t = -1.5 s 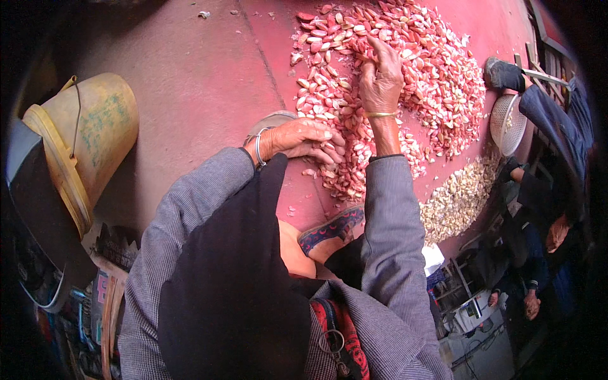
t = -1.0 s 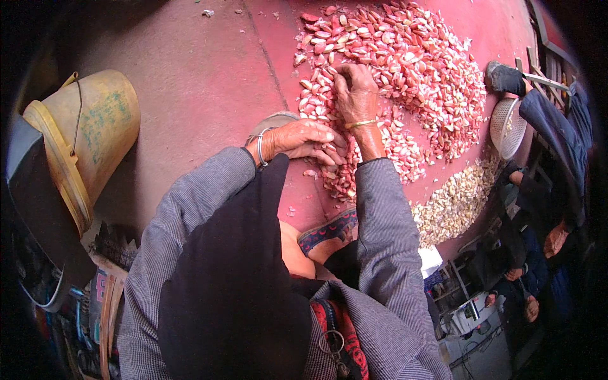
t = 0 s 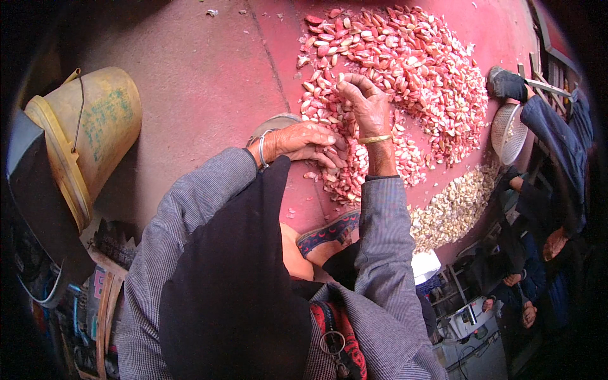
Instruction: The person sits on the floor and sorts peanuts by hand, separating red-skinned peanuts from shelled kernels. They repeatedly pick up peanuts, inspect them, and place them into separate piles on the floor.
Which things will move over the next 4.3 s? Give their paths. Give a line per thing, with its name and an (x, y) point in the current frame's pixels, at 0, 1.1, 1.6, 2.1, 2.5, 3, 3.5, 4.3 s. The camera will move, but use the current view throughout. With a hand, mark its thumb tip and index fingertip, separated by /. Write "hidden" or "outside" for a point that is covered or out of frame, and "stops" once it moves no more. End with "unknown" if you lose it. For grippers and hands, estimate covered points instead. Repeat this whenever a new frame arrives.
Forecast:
handful of pink-skinned peanuts: (329, 150) outside hidden hidden hidden hidden hidden hidden
left hand: (332, 137)/(344, 147) outside (317, 10)/outside (317, 128)/(326, 117) (324, 172)/(321, 164) (323, 187)/(313, 191) (332, 174)/(322, 183) (337, 168)/(331, 179)
right hand: (343, 82)/(341, 80) (330, 119)/(327, 112) (352, 72)/(352, 50) (327, 119)/(327, 95) (349, 125)/(341, 108) (334, 102)/(331, 85) (349, 93)/(348, 84) (365, 76)/(357, 76)

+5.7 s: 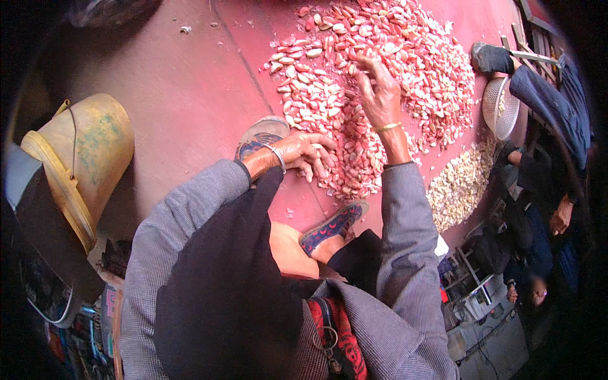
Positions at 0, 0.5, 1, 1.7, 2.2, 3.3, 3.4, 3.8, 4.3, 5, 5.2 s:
handful of pink-skinned peanuts: hidden hidden hidden hidden (312, 155) (311, 158) (312, 158) (308, 157) (316, 126) (317, 139) (315, 139)
left hand: (322, 151)/(334, 148) (325, 156)/(333, 144) (326, 157)/(332, 158) (326, 151)/(333, 157) (322, 139)/(329, 156) (324, 142)/(328, 158) (323, 143)/(327, 158) (322, 141)/(326, 157) (325, 109)/(334, 120) (321, 119)/(330, 132) (320, 119)/(328, 133)
right hand: (360, 75)/(359, 61) (328, 106)/(322, 90) (338, 74)/(335, 59) (330, 54)/(335, 54) (339, 111)/(341, 108) (348, 98)/(350, 92) (355, 102)/(357, 96) (351, 91)/(355, 88) (342, 92)/(348, 89) (342, 86)/(347, 84) (334, 79)/(342, 77)

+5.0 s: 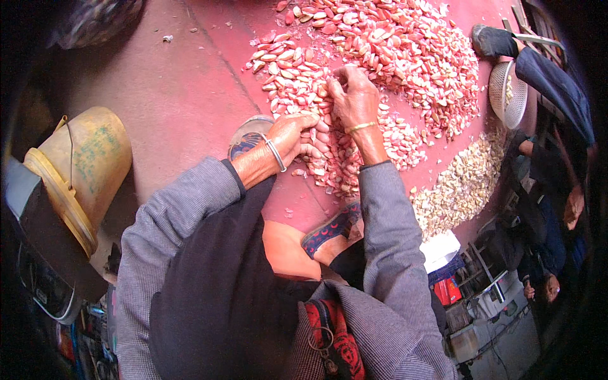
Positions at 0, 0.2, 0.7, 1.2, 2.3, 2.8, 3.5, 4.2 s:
handful of pink-skinned peanuts: (310, 136) (308, 136) (303, 127) (305, 134) (300, 136) (306, 138) (318, 153) (315, 166)
left hand: (312, 114)/(324, 128) (312, 115)/(322, 129) (305, 105)/(318, 116) (309, 112)/(321, 122) (311, 112)/(318, 129) (321, 124)/(322, 141) (335, 140)/(332, 156) (328, 153)/(327, 169)
right hand: (332, 78)/(339, 76) (324, 73)/(333, 69) (323, 101)/(326, 100) (334, 83)/(345, 85) (387, 164)/(382, 157) (348, 90)/(343, 69) (366, 110)/(363, 90) (387, 134)/(384, 120)

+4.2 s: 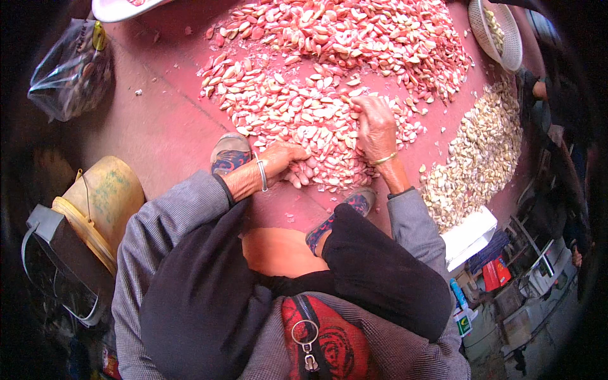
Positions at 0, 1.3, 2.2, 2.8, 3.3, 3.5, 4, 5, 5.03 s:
handful of pink-skinned peanuts: (297, 166) (294, 168) (294, 169) (294, 169) (294, 169) (294, 168) (291, 168) (291, 155) (291, 155)
left hand: (307, 151)/(310, 166) (302, 153)/(308, 167) (302, 155)/(308, 166) (302, 154)/(308, 166) (302, 154)/(308, 166) (301, 154)/(307, 165) (301, 154)/(306, 166) (299, 136)/(308, 150) (299, 137)/(308, 151)
right hand: (362, 114)/(353, 100) (371, 94)/(367, 89) (366, 92)/(363, 90) (350, 98)/(343, 86) (357, 94)/(351, 81) (329, 108)/(324, 99) (339, 65)/(348, 65) (350, 80)/(349, 72) (349, 80)/(347, 72)

